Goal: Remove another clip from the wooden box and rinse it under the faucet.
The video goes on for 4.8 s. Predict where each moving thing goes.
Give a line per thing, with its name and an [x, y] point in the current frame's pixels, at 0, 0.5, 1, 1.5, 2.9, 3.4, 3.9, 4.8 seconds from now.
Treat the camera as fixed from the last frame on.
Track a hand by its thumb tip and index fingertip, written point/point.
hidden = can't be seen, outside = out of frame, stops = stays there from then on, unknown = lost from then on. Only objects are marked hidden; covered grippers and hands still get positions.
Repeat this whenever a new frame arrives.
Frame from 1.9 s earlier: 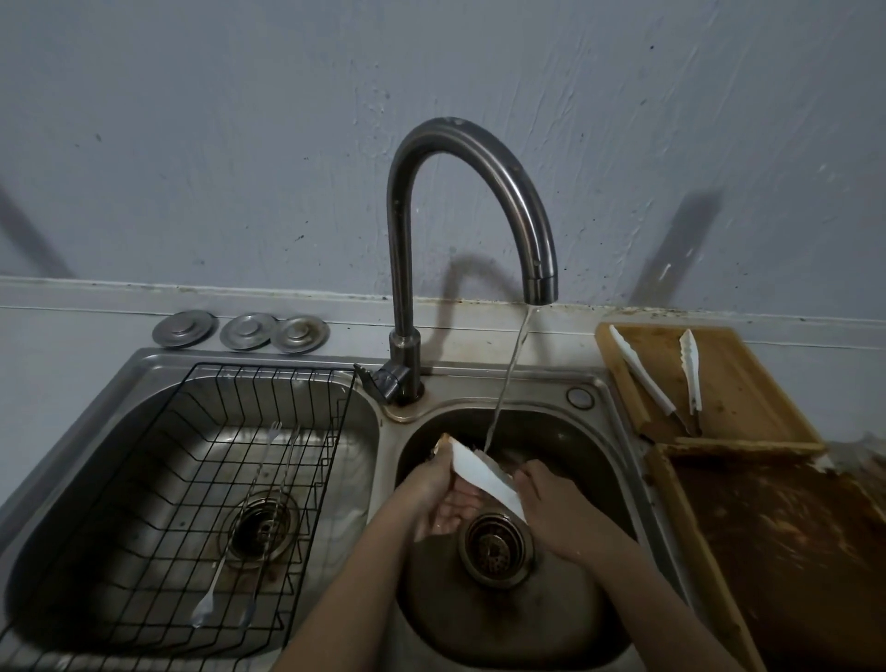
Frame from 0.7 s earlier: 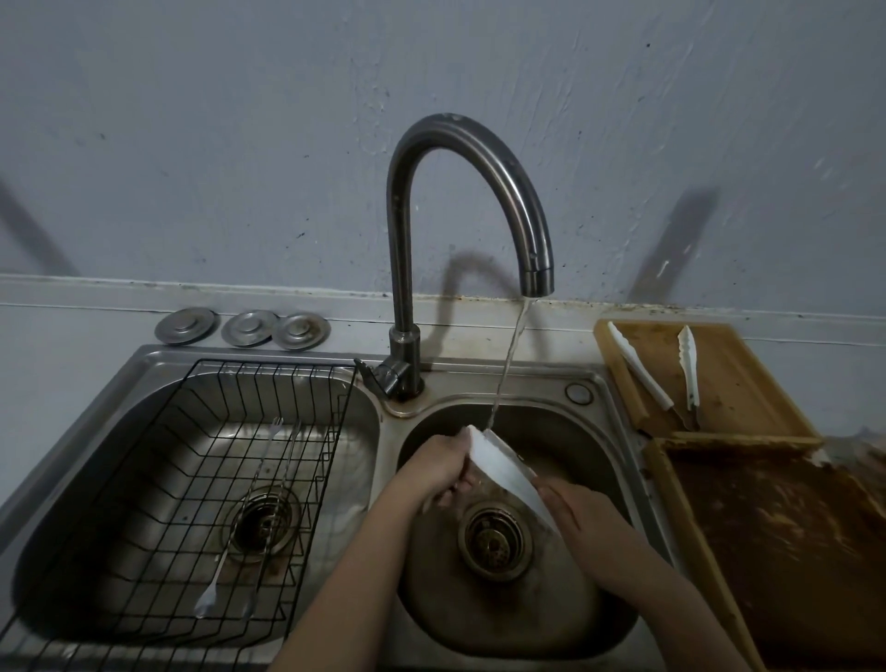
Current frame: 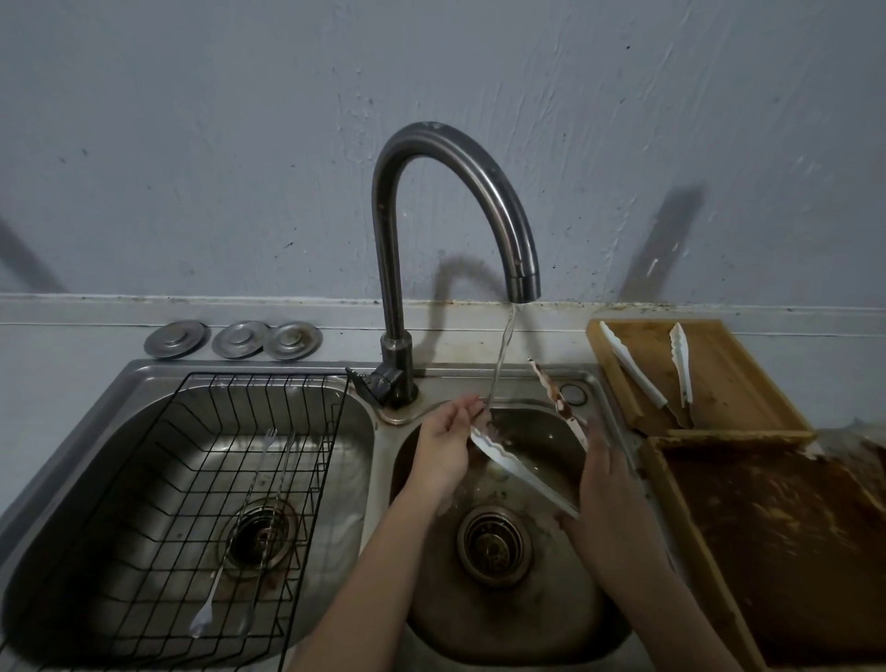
white plastic tongs: [543, 464] [546, 463] [537, 462] [543, 444] [512, 410] [520, 410] [472, 428] [492, 451]
left hand: [464, 414]/[481, 399] [510, 444]/[491, 388] [463, 410]/[471, 395] [474, 424]/[475, 451] [515, 405]/[503, 405] [520, 437]/[517, 418] [502, 454]/[503, 456] [510, 451]/[512, 471]
right hand: [560, 496]/[589, 410] [555, 509]/[579, 453] [526, 489]/[569, 449] [540, 461]/[581, 427] [534, 428]/[525, 441] [545, 420]/[517, 435] [496, 436]/[476, 456] [517, 464]/[517, 475]

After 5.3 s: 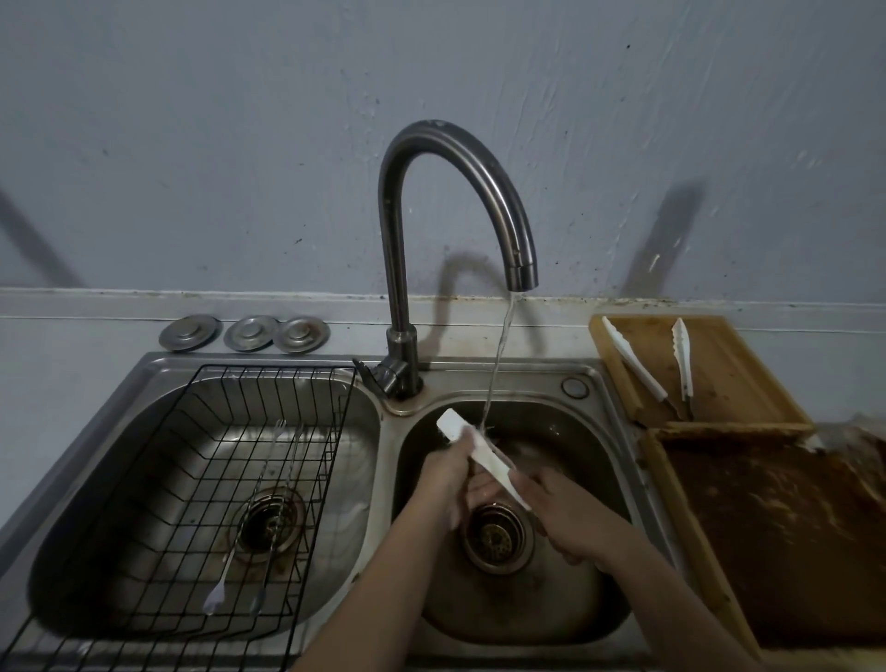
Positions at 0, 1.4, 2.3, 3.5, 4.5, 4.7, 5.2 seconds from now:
white plastic tongs: [491, 464] [516, 456] [541, 445] [513, 468] [524, 494] [529, 470] [516, 445]
left hand: [476, 431]/[490, 455] [496, 443]/[499, 450] [494, 449]/[469, 432] [462, 404]/[455, 396] [489, 450]/[478, 437] [458, 413]/[469, 425] [421, 403]/[463, 416]
right hand: [509, 460]/[511, 489] [512, 471]/[544, 416] [553, 468]/[567, 417] [537, 435]/[554, 487] [552, 470]/[562, 543] [550, 460]/[540, 512] [555, 422]/[554, 451]

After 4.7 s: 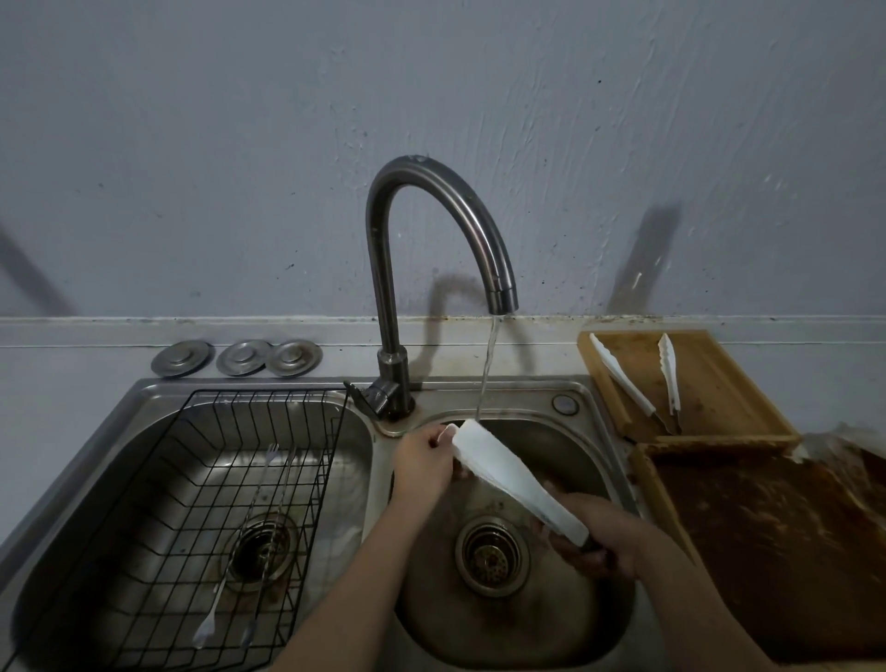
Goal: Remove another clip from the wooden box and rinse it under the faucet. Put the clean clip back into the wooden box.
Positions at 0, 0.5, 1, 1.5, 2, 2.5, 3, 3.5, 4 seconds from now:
white plastic tongs: [521, 488] [507, 463] [480, 434] [473, 440] [473, 434] [489, 467] [516, 392] [495, 541] [625, 363]
metal faucet lever: [364, 400] [364, 400] [364, 400] [364, 400] [364, 400] [362, 398] [370, 381] [370, 381] [372, 388]
left hand: [450, 433]/[460, 444] [413, 423]/[454, 435] [462, 446]/[477, 435] [455, 464]/[473, 457] [433, 411]/[444, 399] [378, 403]/[344, 397] [369, 387]/[355, 381] [375, 394]/[354, 383] [514, 405]/[515, 362]
right hand: [540, 477]/[533, 530] [544, 440]/[545, 468] [490, 384]/[500, 391] [466, 375]/[475, 387] [496, 405]/[499, 439] [483, 429]/[470, 477] [528, 401]/[515, 439] [497, 505]/[513, 505] [610, 367]/[626, 365]

